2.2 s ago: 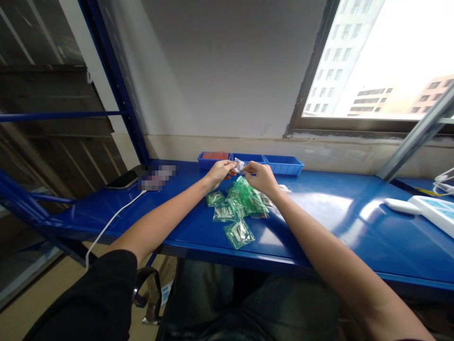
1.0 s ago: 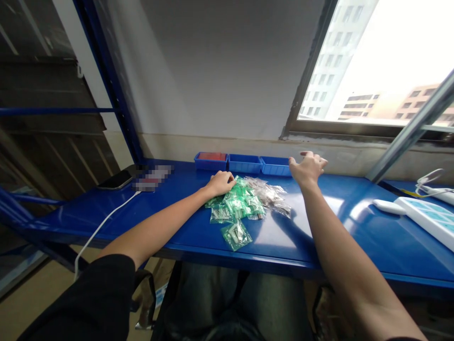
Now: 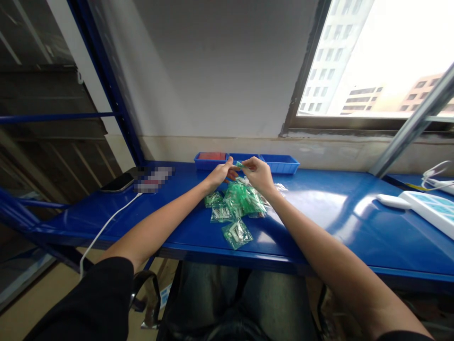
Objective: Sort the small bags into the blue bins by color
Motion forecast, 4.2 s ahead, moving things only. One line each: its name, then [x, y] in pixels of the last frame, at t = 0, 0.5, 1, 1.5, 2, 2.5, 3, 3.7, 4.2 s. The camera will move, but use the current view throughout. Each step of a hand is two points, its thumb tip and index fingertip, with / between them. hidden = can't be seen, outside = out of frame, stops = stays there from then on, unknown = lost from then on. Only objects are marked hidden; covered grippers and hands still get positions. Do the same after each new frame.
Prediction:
green bag of small parts: [238, 165] [241, 157] [252, 145] hidden hidden hidden hidden hidden hidden
green bag of small parts: hidden hidden hidden [237, 169] [242, 165] [239, 164] [252, 154] [239, 157] hidden
left hand: [234, 159]/[240, 172] [236, 158]/[236, 157] [238, 177]/[233, 182] [232, 168]/[231, 168] [235, 167]/[238, 166] [234, 163]/[232, 160] [235, 167]/[237, 167] [232, 184]/[233, 182] [232, 184]/[233, 182]
right hand: [242, 169]/[242, 166] [243, 160]/[246, 159] [261, 150]/[264, 140] [246, 168]/[247, 167] [248, 168]/[247, 166] [246, 157]/[244, 156] [253, 155]/[256, 147] [260, 169]/[260, 167] [263, 169]/[259, 172]

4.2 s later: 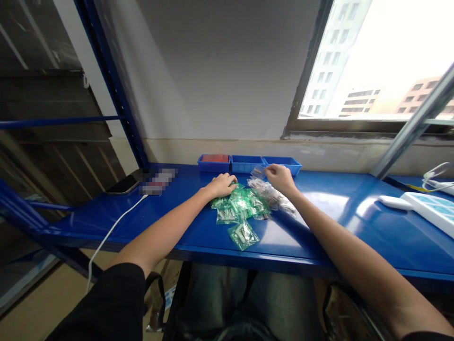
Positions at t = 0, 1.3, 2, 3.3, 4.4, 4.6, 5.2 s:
clear bag of small parts: [259, 173] [248, 177] [247, 173] hidden hidden hidden hidden
left hand: [236, 186]/[236, 184] [248, 177]/[246, 181] [245, 173]/[244, 176] [237, 187]/[234, 181] [244, 176]/[238, 172] [239, 172]/[238, 170] [245, 172]/[243, 169]
right hand: [266, 172]/[262, 174] [251, 179]/[251, 181] [255, 178]/[249, 177] [277, 166]/[286, 161] [248, 174]/[249, 173] [251, 176]/[252, 171] [248, 173]/[251, 170]

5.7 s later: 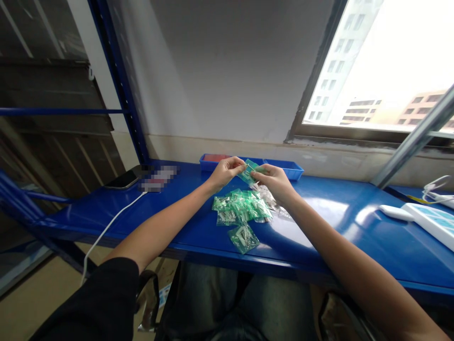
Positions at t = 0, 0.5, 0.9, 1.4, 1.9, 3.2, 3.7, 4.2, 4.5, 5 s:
green bag of small parts: [249, 171] [263, 142] hidden hidden hidden hidden hidden hidden hidden hidden
clear bag of small parts: hidden hidden [255, 185] [253, 172] [247, 168] hidden hidden hidden hidden hidden
clear bag of small parts: hidden hidden hidden hidden hidden hidden [253, 174] [267, 165] [299, 135] hidden
left hand: [247, 166]/[245, 168] [247, 192]/[247, 192] [248, 194]/[248, 195] [249, 180]/[248, 177] [247, 170]/[243, 173] [257, 181]/[250, 181] [245, 175]/[244, 177] [255, 180]/[254, 175] [259, 191]/[257, 188] [247, 183]/[251, 176]
right hand: [250, 172]/[253, 173] [265, 151]/[268, 144] [260, 186]/[256, 181] [259, 169]/[258, 171] [251, 167]/[251, 169] [282, 163]/[287, 151] [262, 173]/[260, 177] [269, 164]/[271, 157] [300, 150]/[295, 139] [269, 171]/[269, 173]

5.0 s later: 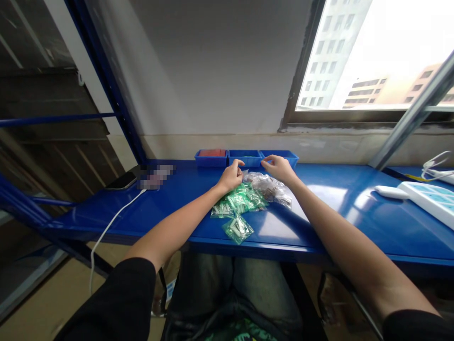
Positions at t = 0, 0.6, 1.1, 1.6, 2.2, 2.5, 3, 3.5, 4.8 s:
green bag of small parts: hidden hidden hidden hidden hidden [246, 162] [249, 159] [274, 133] hidden
left hand: [242, 176]/[245, 169] [248, 175]/[246, 167] [244, 167]/[242, 166] [246, 171]/[245, 164] [244, 175]/[240, 176] [243, 160]/[240, 161] [244, 157]/[248, 168] [243, 178]/[238, 181] [247, 172]/[247, 173]
right hand: [263, 163]/[263, 165] [255, 168]/[253, 158] [253, 165]/[249, 164] [253, 166]/[251, 153] [273, 156]/[280, 149] [259, 149]/[252, 162] [250, 162]/[253, 157] [272, 139]/[267, 130] [253, 160]/[255, 159]

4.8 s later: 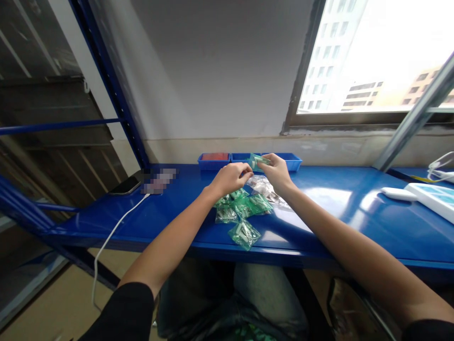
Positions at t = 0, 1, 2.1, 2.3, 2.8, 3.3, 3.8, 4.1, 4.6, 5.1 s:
green bag of small parts: [257, 162] [247, 169] [244, 149] [244, 152] hidden hidden hidden hidden hidden hidden
green bag of small parts: hidden [236, 181] [236, 181] [237, 180] [239, 162] [240, 165] [238, 164] [241, 165] [249, 147] [244, 154]
left hand: [252, 174]/[252, 175] [236, 166]/[241, 170] [238, 186]/[239, 180] [235, 186]/[235, 183] [238, 174]/[235, 174] [238, 169]/[238, 167] [235, 165]/[234, 161] [237, 165]/[235, 166] [242, 174]/[240, 163] [241, 182]/[241, 177]
right hand: [257, 162]/[259, 161] [256, 172]/[250, 169] [255, 152]/[253, 145] [255, 166]/[253, 162] [243, 164]/[242, 167] [248, 169]/[245, 169] [246, 168]/[244, 165] [250, 159]/[245, 165] [252, 147]/[253, 147] [247, 175]/[247, 175]

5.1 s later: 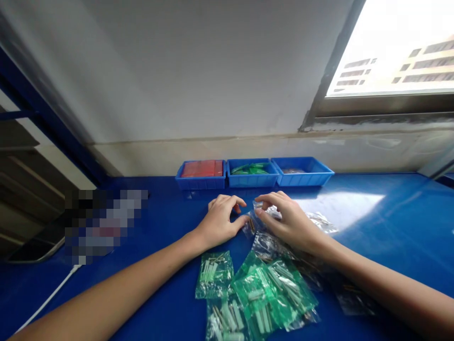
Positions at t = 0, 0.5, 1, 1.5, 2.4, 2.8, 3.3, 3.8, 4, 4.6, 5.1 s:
clear bag of small parts: [250, 224] [258, 207] [253, 209] [252, 215] hidden hidden hidden hidden hidden hidden hidden
green bag of small parts: [214, 275] [214, 275] [214, 275] [214, 275] [210, 276] [226, 240] [250, 219] [250, 216] [244, 216] [248, 215] [258, 197]
left hand: [247, 218]/[246, 209] [249, 211]/[247, 208] [250, 210]/[249, 201] [248, 211]/[248, 209] [237, 197]/[241, 197] [238, 196]/[242, 200] [253, 226]/[244, 222] [245, 219]/[244, 213] [244, 213]/[244, 210] [245, 227]/[243, 208] [254, 232]/[246, 202]
right hand: [257, 211]/[255, 204] [264, 203]/[265, 207] [264, 211]/[259, 210] [257, 205]/[257, 202] [207, 335]/[202, 289] [238, 243]/[230, 227] [259, 229]/[262, 222] [271, 225]/[264, 223] [273, 232]/[262, 232] [264, 227]/[260, 214] [287, 219]/[281, 212]

